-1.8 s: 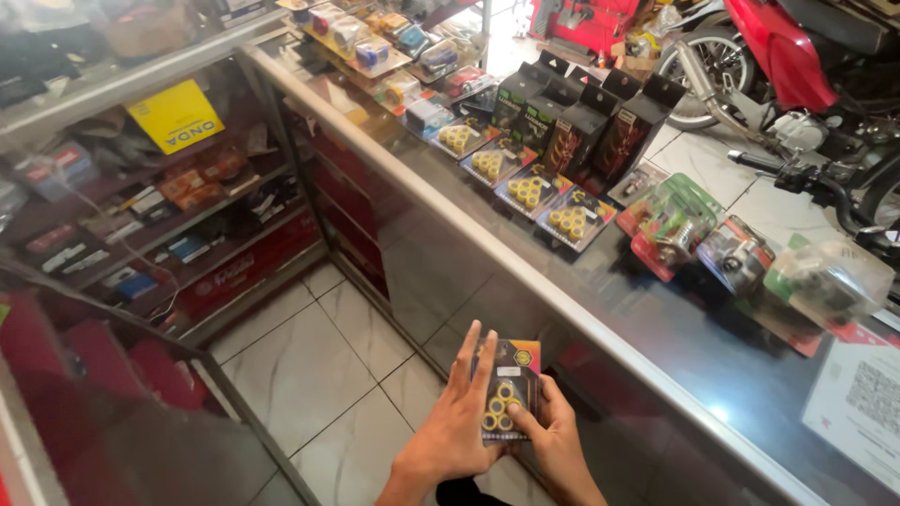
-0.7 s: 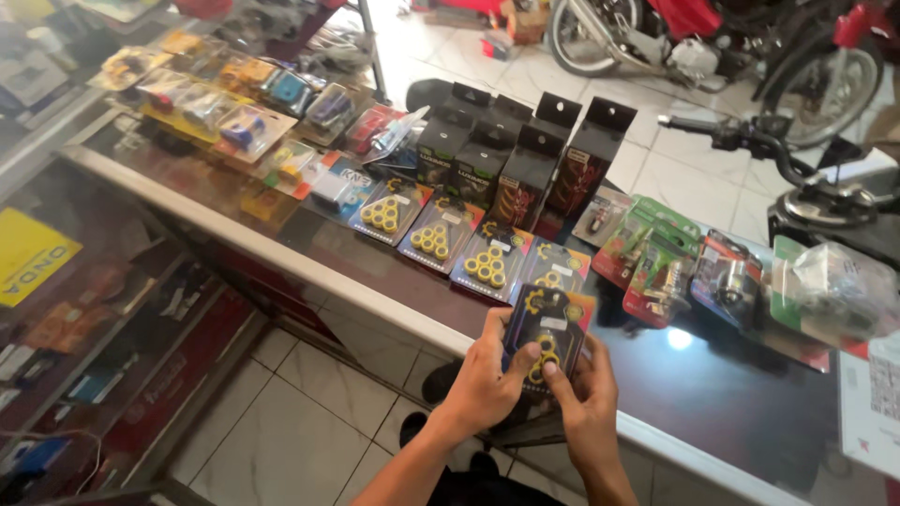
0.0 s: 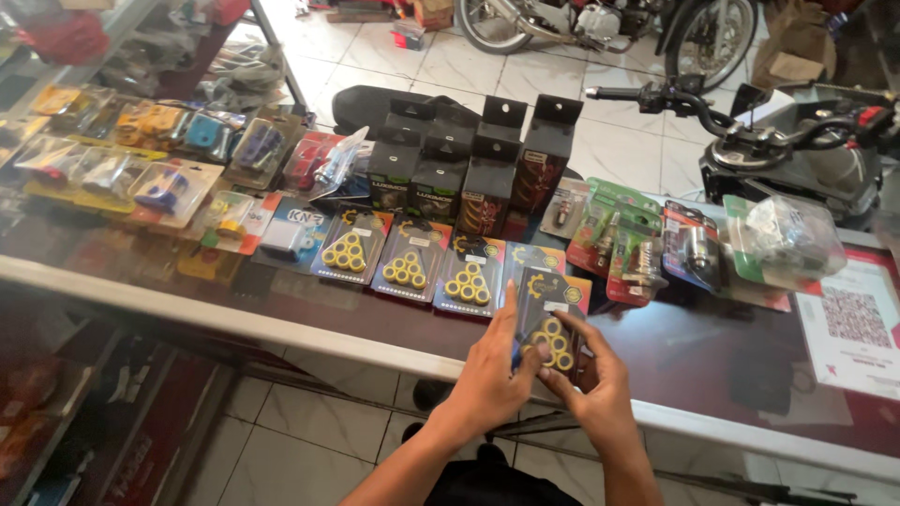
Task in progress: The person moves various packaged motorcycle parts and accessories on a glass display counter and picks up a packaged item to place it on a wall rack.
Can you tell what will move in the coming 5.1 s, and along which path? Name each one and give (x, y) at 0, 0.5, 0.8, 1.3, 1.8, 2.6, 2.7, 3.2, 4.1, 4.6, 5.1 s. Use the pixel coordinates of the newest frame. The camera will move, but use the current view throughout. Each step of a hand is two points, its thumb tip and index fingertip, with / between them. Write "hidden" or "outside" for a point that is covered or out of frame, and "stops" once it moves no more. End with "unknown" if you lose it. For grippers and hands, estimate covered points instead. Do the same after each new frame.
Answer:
blister pack of yellow rollers: (551, 327) (570, 274) (548, 264) (536, 279) (532, 283) (535, 284) (533, 283) (531, 283) (536, 284) stops
left hand: (544, 348)/(508, 280) (555, 322)/(560, 268) (538, 304)/(539, 254) (517, 330)/(525, 274) (497, 321)/(512, 279) (498, 323)/(503, 276) (502, 324)/(505, 277) (506, 323)/(514, 278) (504, 320)/(505, 274) (510, 315)/(511, 276) (546, 332)/(560, 294)
right hand: (539, 373)/(560, 313) (565, 320)/(585, 273) (548, 297)/(566, 257) (538, 309)/(557, 273) (535, 312)/(552, 274) (537, 312)/(552, 275) (537, 314)/(551, 275) (537, 313)/(553, 277) (529, 324)/(558, 276) (524, 314)/(552, 271) (561, 336)/(599, 294)

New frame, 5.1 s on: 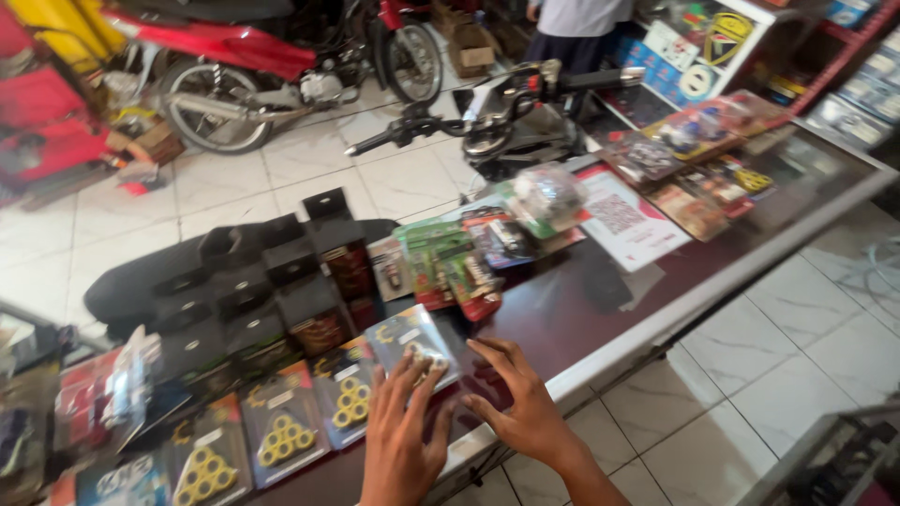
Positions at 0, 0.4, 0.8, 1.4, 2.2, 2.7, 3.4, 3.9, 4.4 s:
left hand: (452, 406)/(440, 368) (612, 396)/(614, 352) (789, 413)/(804, 368) outside outside outside outside outside outside
right hand: (466, 401)/(470, 342) (617, 392)/(629, 345) (805, 414)/(824, 373) outside outside outside outside outside outside

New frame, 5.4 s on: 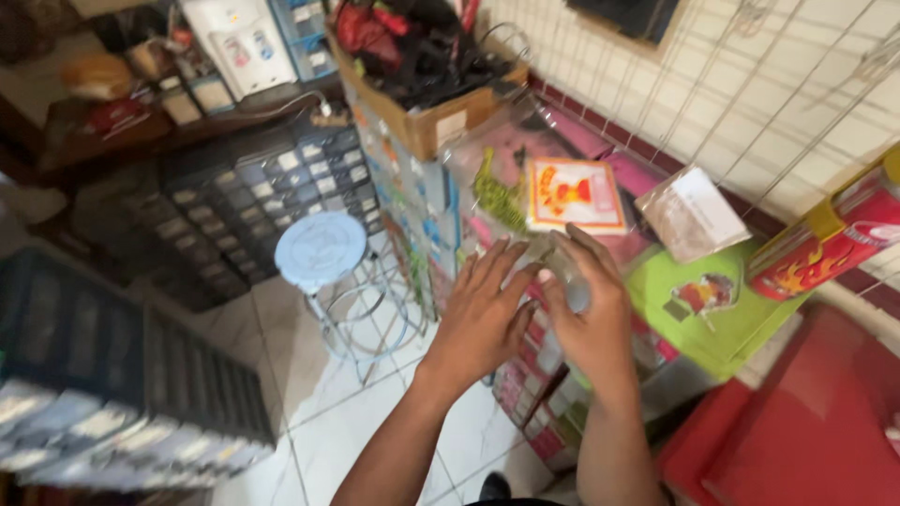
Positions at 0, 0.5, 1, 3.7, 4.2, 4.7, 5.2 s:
blister pack of red rollers: hidden hidden outside outside outside outside (562, 162)
left hand: (529, 309)/(537, 264) (568, 214)/(586, 174) (596, 137)/(616, 104) unknown
right hand: (548, 274)/(559, 234) (588, 191)/(608, 157) (636, 143)/(663, 113) outside unknown

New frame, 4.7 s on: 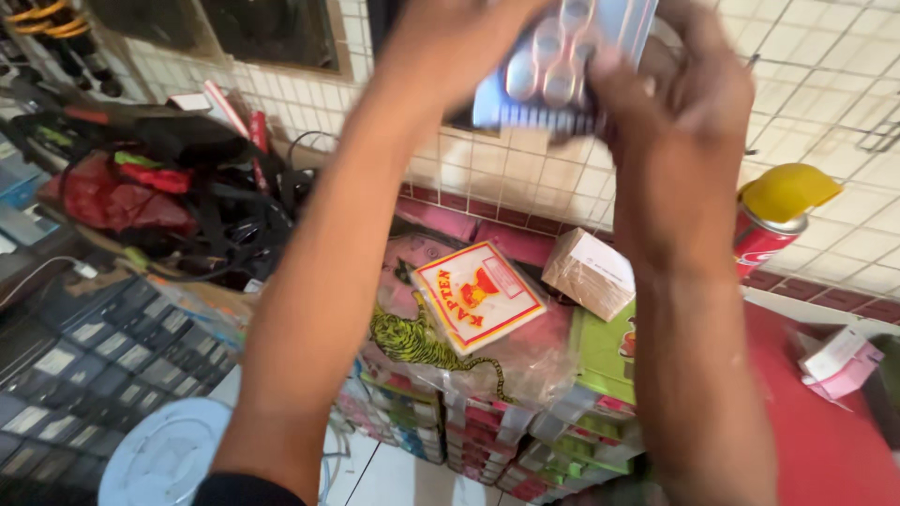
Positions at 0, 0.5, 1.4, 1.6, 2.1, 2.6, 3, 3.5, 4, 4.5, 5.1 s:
blister pack of red rollers: (562, 53) (407, 358) outside outside outside outside hidden hidden hidden hidden hidden
left hand: outside (409, 389)/(410, 367) outside outside outside unknown
right hand: (605, 71)/(617, 20) (424, 391)/(431, 338) outside outside outside outside outside outside unknown

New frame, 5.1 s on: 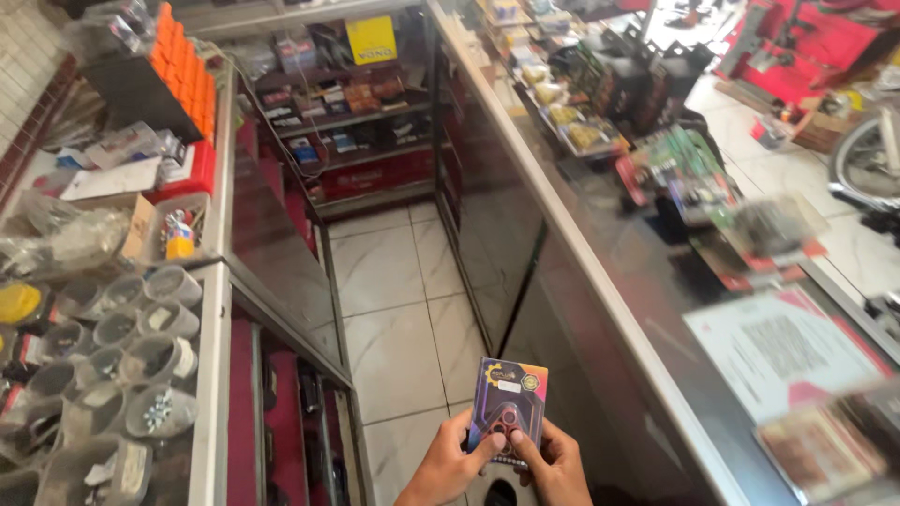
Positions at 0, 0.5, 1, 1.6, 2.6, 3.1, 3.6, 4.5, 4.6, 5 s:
blister pack of red rollers: (508, 412) (475, 322) (439, 251) (441, 203) (539, 190) (549, 188) (555, 186) (563, 189) stops
left hand: (503, 435)/(503, 419) (464, 317)/(465, 323) (415, 235)/(418, 239) (408, 182)/(410, 152) (512, 155)/(526, 141) (513, 146)/(525, 134) (514, 144)/(528, 132) (512, 145)/(521, 137) (514, 149)/(520, 141) (505, 222)/(516, 218)
right hand: (514, 432)/(508, 421) (475, 321)/(473, 319) (426, 241)/(426, 241) (423, 191)/(425, 194) (516, 159)/(540, 154) (527, 161)/(547, 165) (533, 159)/(554, 164) (525, 166)/(540, 166) (515, 177)/(526, 179) (499, 240)/(508, 247)

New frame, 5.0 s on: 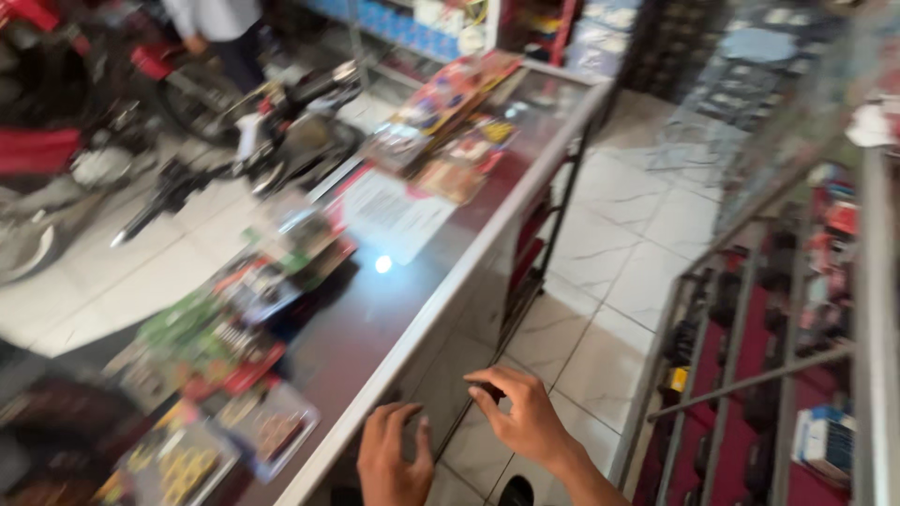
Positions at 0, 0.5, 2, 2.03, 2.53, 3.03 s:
left hand: (422, 420)/(414, 406) (688, 356)/(692, 322) (793, 194)/(806, 173) (793, 192)/(804, 172) (811, 164)/(815, 152) outside
right hand: (471, 392)/(469, 379) (726, 354)/(729, 338) (858, 192)/(872, 181) (859, 188)/(872, 178) outside outside

